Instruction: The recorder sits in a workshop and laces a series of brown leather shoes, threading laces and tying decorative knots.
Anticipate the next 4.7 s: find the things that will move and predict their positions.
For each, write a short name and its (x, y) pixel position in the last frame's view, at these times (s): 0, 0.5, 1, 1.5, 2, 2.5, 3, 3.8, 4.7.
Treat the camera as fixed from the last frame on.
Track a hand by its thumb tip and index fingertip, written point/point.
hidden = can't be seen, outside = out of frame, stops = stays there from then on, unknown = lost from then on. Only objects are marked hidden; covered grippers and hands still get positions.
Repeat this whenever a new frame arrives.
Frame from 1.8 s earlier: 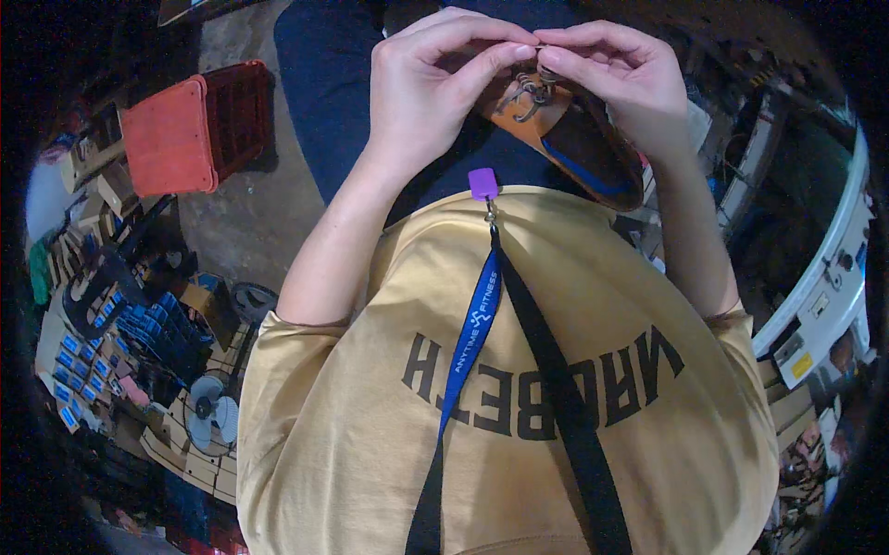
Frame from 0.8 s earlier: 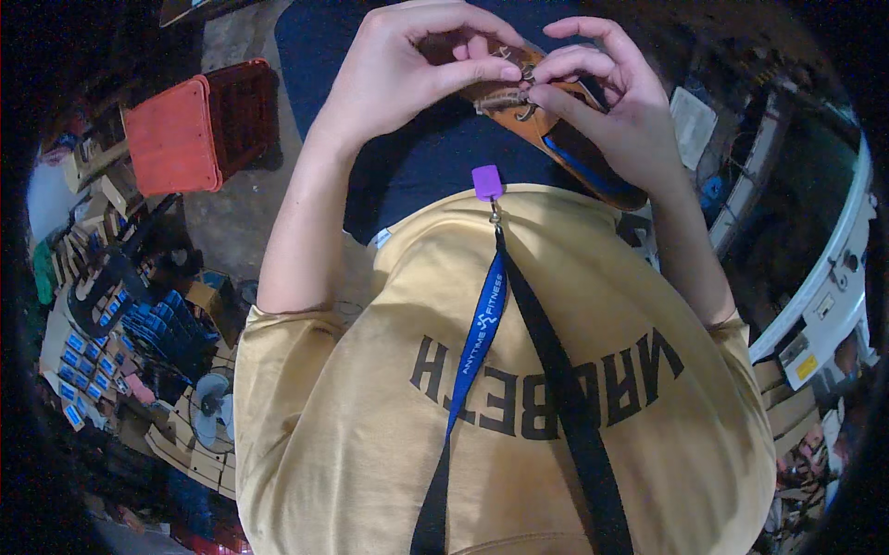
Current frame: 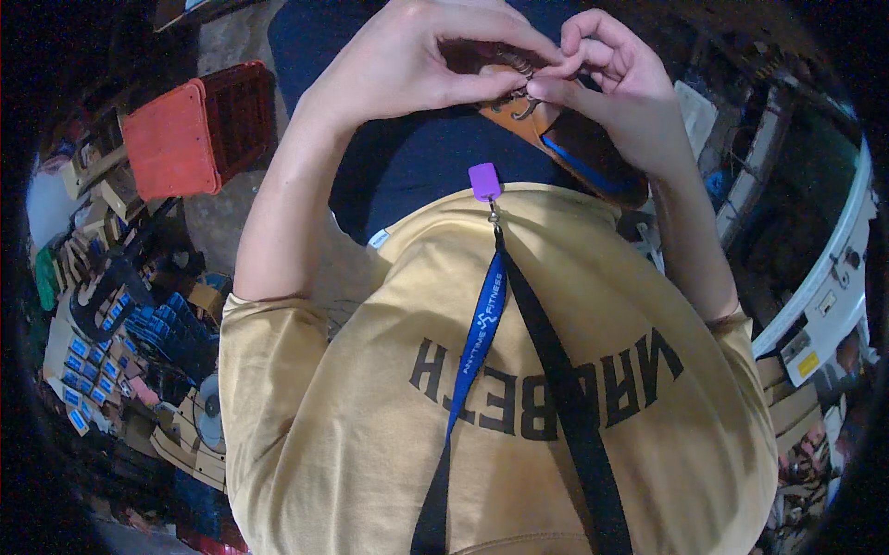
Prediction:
glossy tan leather boat shoe with dark laces: (556, 122) (559, 122) (537, 105) (538, 108) (539, 110) (532, 102) (523, 68) (393, 9) outside
left hand: (523, 76)/(542, 56) (536, 72)/(544, 57) (464, 31)/outside (507, 95)/(506, 71) (501, 108)/(503, 84) (465, 93)/(456, 18) (465, 60)/outside (373, 36)/outside (264, 14)/outside
right hand: (540, 81)/(565, 48) (552, 71)/(595, 48) (565, 72)/(574, 34) (536, 100)/(538, 70) (530, 95)/(527, 80) (582, 110)/(586, 47) (578, 108)/(575, 70) unknown

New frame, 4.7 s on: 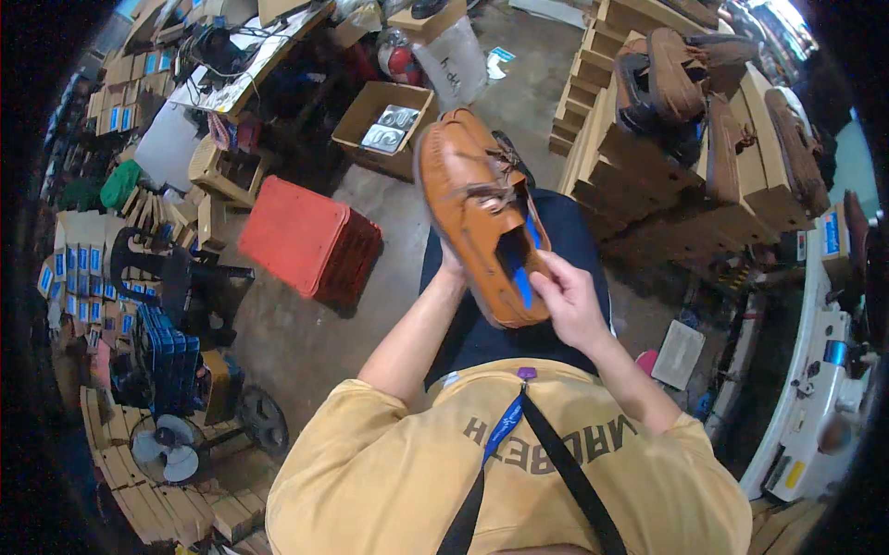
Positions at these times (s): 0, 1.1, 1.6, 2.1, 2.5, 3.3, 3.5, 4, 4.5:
glossy tan leather boat shoe with dark laces: (517, 194) (523, 228) (579, 242) (593, 256) (596, 268) (590, 258) (590, 259) (596, 261) (601, 266)
glossy tan leather boat shoe with dark laces: (481, 222) (482, 266) (535, 279) (548, 284) (550, 285) (546, 279) (546, 278) (551, 277) (554, 281)
brown suede moccasin with loose laces: (725, 57) (725, 57) (725, 57) (725, 57) (725, 57) (725, 57) (725, 57) (712, 19) outside
left hand: (454, 199)/(494, 188) (475, 250)/(511, 243) (495, 243)/(530, 243) (526, 264)/(538, 259) (530, 254)/(541, 257) (674, 52)/(654, 36) (713, 61)/(702, 23) (703, 31)/(676, 9) outside
right hand: (542, 273)/(538, 252) (512, 295)/(537, 288) (561, 297)/(578, 293) (568, 298)/(588, 294) (565, 298)/(586, 295) (565, 291)/(576, 290) (565, 293)/(575, 288) (568, 294)/(575, 294) (577, 297)/(586, 294)

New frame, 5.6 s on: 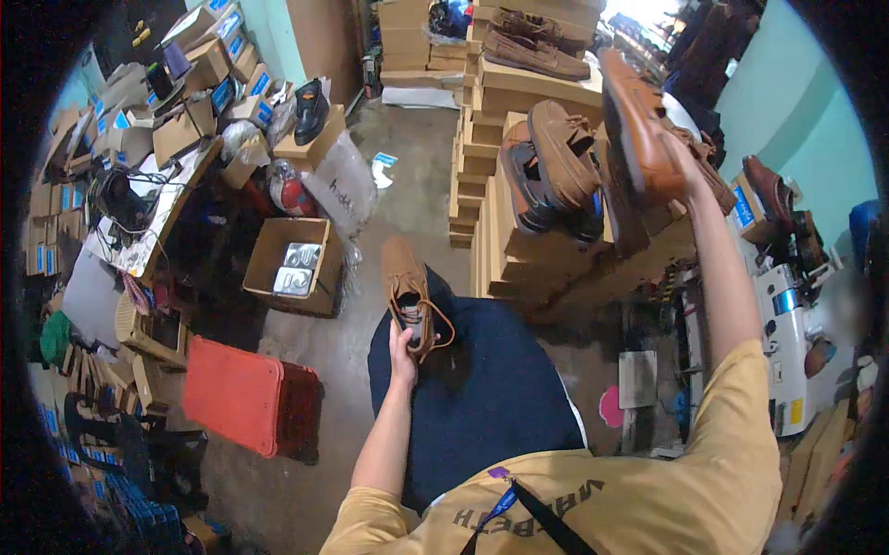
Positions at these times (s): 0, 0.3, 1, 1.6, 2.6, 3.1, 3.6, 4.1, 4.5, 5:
glossy tan leather boat shoe with dark laces: (615, 195) (636, 137) (629, 139) (636, 154) stops
glossy tan leather boat shoe with dark laces: (639, 128) (618, 145) (605, 147) (606, 140) (610, 149) stops
brown suede moccasin with loose laces: (408, 294) (406, 293) (402, 295) (407, 298) (416, 302) (413, 321) (537, 371) (550, 380) stops
brown suede moccasin with loose laces: (533, 26) (533, 26) (533, 26) (533, 26) (558, 24) (541, 96) (501, 238) (440, 420) (398, 432) (398, 438)
left hand: (409, 327)/(407, 307) (401, 326)/(401, 306) (397, 324)/(401, 313) (407, 331)/(401, 311) (418, 336)/(414, 318) (391, 320)/(418, 317) (544, 397)/(532, 403) (560, 444)/(546, 405) (556, 438)/(546, 392) (564, 436)/(561, 386)
right hand: (653, 125)/(636, 124) (624, 144)/(614, 147) (611, 159)/(617, 156) (629, 137)/(642, 134) outside unknown

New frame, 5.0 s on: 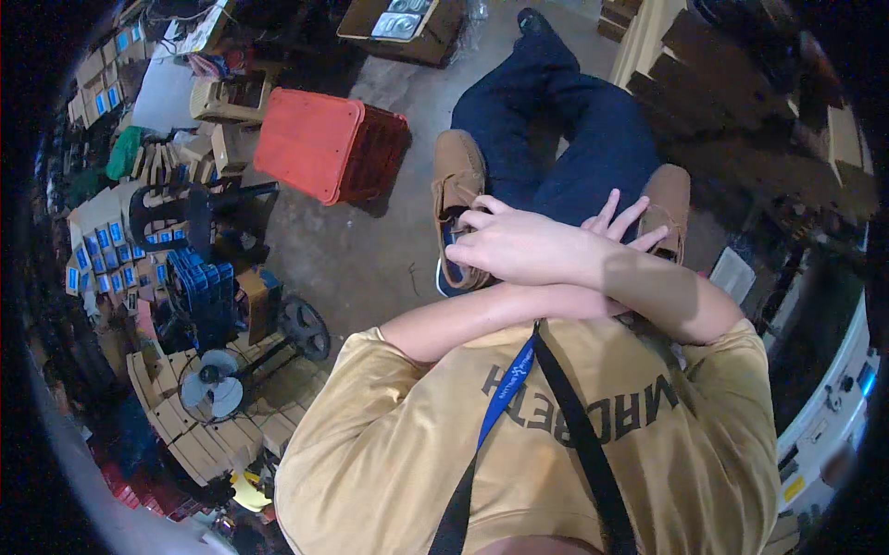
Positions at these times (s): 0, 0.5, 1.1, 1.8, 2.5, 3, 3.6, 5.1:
brown suede moccasin with loose laces: (460, 205) (459, 206) (459, 208) (467, 201) (583, 173) (643, 204) stops
left hand: (641, 295)/(668, 235) (628, 289)/(633, 262) (456, 184)/(425, 135) (468, 208)/(449, 142) (556, 188)/(556, 122) (632, 202)/(616, 191) (559, 177)/(566, 178) (625, 187)/(634, 171)
right hand: (479, 263)/(467, 255) (660, 253)/(693, 214) unknown

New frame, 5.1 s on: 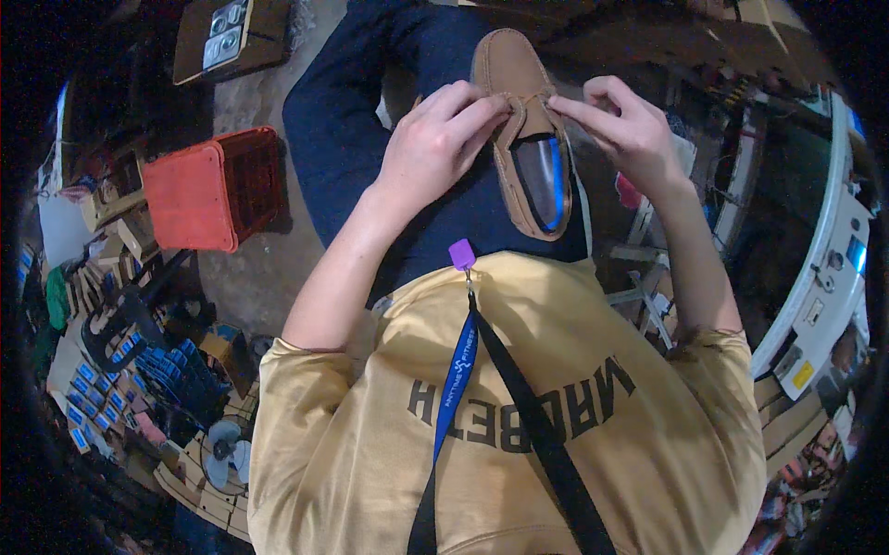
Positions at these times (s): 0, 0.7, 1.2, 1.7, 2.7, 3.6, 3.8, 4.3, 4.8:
left hand: (495, 123)/(499, 101) (498, 102)/(487, 116) (477, 144)/(469, 130) (492, 71)/(510, 36) (526, 109)/(518, 101) (528, 108)/(517, 99) (527, 108)/(517, 100) (536, 103)/(527, 96) (529, 106)/(520, 97)
right hand: (584, 119)/(563, 97) (557, 110)/(560, 109) (568, 118)/(570, 97) (541, 80)/(527, 83) (572, 110)/(569, 94) (576, 108)/(586, 105) (604, 119)/(621, 127) (330, 296)/(328, 282) (581, 87)/(575, 84)

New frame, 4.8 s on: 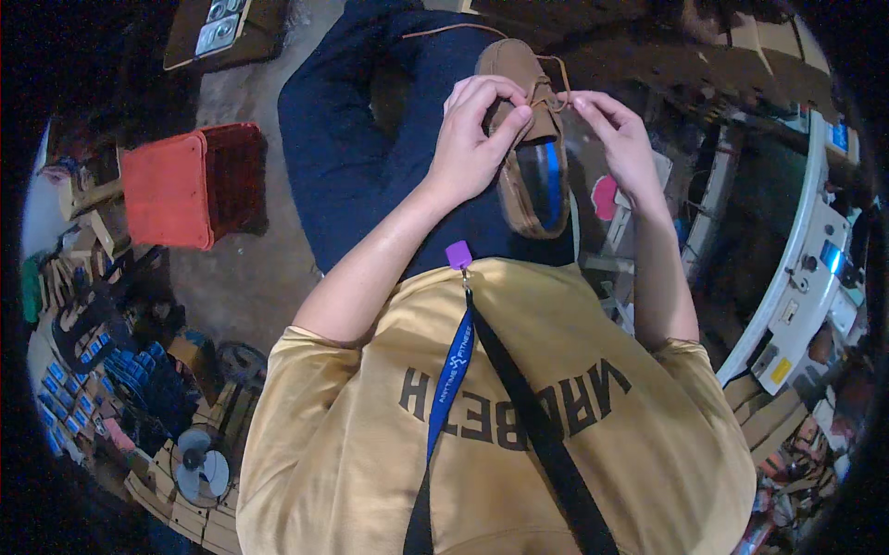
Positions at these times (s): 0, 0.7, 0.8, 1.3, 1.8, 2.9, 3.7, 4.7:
left hand: (527, 112)/(518, 102) (516, 100)/(514, 95) (515, 97)/(515, 94) (513, 95)/(519, 93) (514, 88)/(518, 87) (533, 176)/(581, 165) (546, 117)/(540, 96) (533, 109)/(528, 93)
right hand: (575, 97)/(568, 94) (536, 97)/(539, 75) (538, 91)/(540, 69) (556, 87)/(562, 61) (557, 88)/(565, 59) (547, 102)/(566, 65) (551, 102)/(566, 68) (555, 108)/(564, 70)

